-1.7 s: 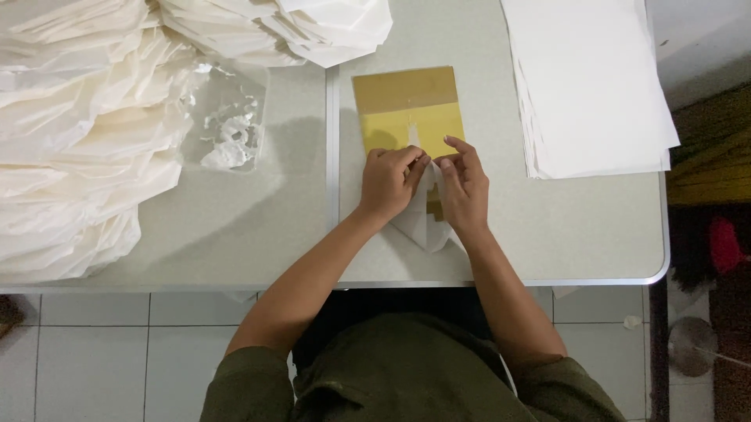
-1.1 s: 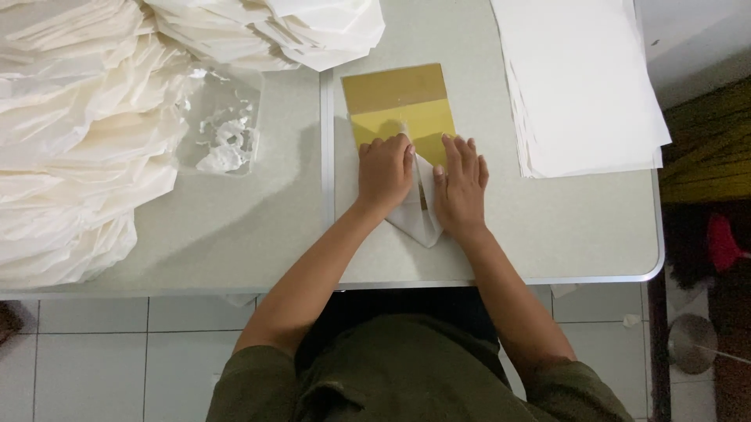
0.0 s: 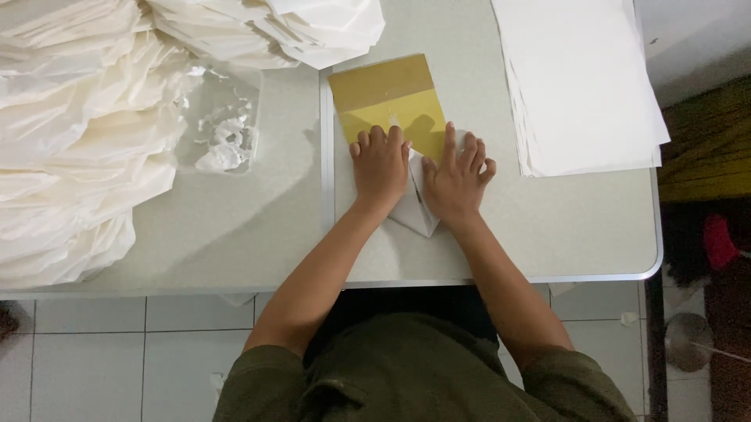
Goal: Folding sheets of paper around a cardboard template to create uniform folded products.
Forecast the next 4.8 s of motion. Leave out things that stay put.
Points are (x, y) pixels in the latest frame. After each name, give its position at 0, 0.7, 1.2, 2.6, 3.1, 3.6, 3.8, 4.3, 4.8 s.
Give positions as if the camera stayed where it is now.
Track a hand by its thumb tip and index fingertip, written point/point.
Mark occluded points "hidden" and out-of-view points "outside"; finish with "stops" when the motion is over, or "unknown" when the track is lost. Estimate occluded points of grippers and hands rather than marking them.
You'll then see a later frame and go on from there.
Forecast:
left hand: (406, 144)/(399, 150) (392, 144)/(388, 118) (396, 148)/(390, 122) (398, 141)/(394, 114) (399, 141)/(393, 109) (391, 149)/(389, 113) (394, 158)/(391, 121) (427, 226)/(402, 176) (434, 288)/(444, 237)
right hand: (426, 158)/(449, 129) (408, 143)/(433, 107) (405, 143)/(433, 107) (421, 230)/(448, 169) (402, 144)/(421, 105) (398, 141)/(417, 101) stops

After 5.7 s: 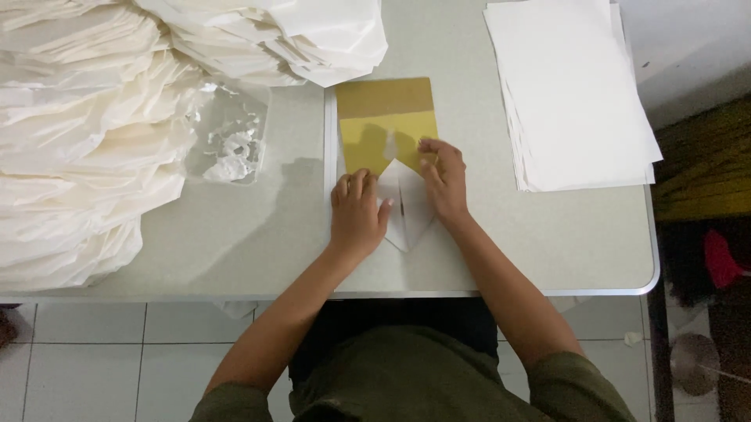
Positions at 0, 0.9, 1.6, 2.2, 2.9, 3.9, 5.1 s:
yellow cardboard template: (390, 143) (397, 152) (402, 156) (402, 156) (401, 157) (412, 135) (407, 140)
folded white paper bag: (401, 205) (396, 222) (390, 230) (389, 231) (389, 231) (403, 202) (406, 205)
left hand: (388, 202)/(375, 180) (381, 195)/(382, 194) (383, 207)/(379, 204) (390, 219)/(385, 197) (379, 216)/(380, 201) (382, 236)/(385, 217) (398, 224)/(390, 224)
right hand: (425, 159)/(421, 145) (413, 194)/(412, 173) (410, 219)/(396, 208) (409, 228)/(388, 219) (408, 214)/(409, 169) (409, 188)/(415, 135) (420, 241)/(410, 208)

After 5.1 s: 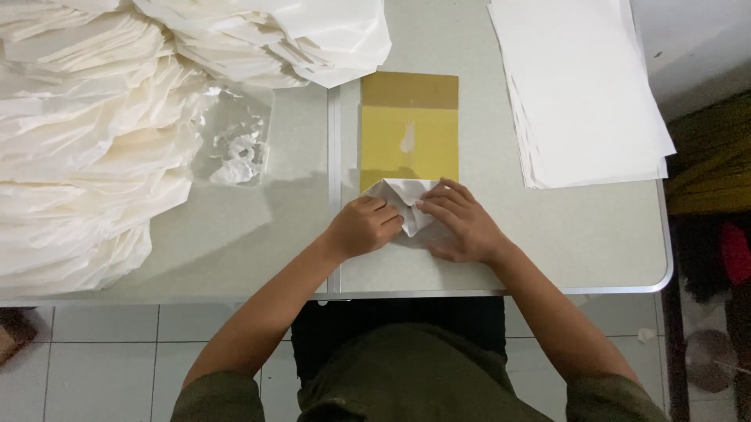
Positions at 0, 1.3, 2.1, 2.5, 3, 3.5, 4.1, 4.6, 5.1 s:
left hand: (402, 224)/(394, 224) (407, 194)/(397, 198) (401, 195)/(391, 179) (400, 196)/(392, 189) (402, 196)/(393, 187) (399, 196)/(391, 173) (395, 193)/(392, 188) (396, 198)/(398, 192) (397, 196)/(398, 193)
right hand: (424, 241)/(414, 208) (418, 194)/(403, 174) (420, 198)/(417, 144) (431, 204)/(420, 154) (428, 206)/(420, 155) (421, 198)/(422, 180) (414, 201)/(414, 184) (412, 192)/(412, 188) (407, 193)/(413, 190)

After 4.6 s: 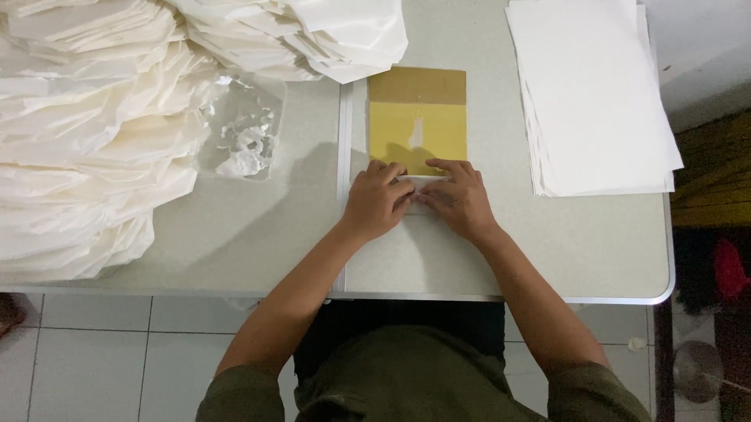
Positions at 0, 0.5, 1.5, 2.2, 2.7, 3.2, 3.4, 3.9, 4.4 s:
yellow cardboard template: (418, 135) (418, 134) (417, 134) (417, 135) (435, 147) (440, 163) (456, 154) (456, 123) (447, 127)
folded white paper bag: (417, 195) (416, 195) (418, 197) (422, 204) (427, 213) (403, 214) (403, 195) (375, 126) (367, 131)
left hand: (406, 199)/(409, 193) (407, 198)/(409, 194) (408, 195)/(405, 183) (415, 211)/(410, 199) (410, 219)/(414, 163) (393, 213)/(410, 151) (388, 182)/(382, 116) (374, 129)/(371, 140) (365, 129)/(361, 138)
right hand: (423, 195)/(423, 191) (418, 195)/(425, 192) (425, 196)/(424, 165) (428, 215)/(423, 175) (432, 187)/(443, 121) (460, 135)/(507, 82) (494, 119)/(555, 83) (508, 109)/(566, 88) (491, 113)/(565, 65)

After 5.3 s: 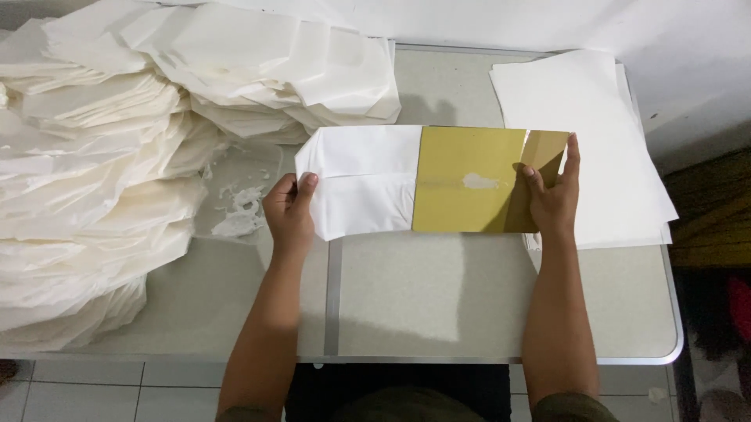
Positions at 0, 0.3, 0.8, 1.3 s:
yellow cardboard template: (479, 181) (479, 183) (443, 223) (422, 215)
folded white paper bag: (359, 181) (329, 174) (409, 277) (431, 285)
left hand: (309, 178)/(310, 196) (272, 180)/(278, 196) (388, 230)/(392, 213) (408, 242)/(409, 223)
right hand: (527, 166)/(578, 133) (521, 166)/(573, 133) (437, 218)/(469, 154) (451, 190)/(479, 159)

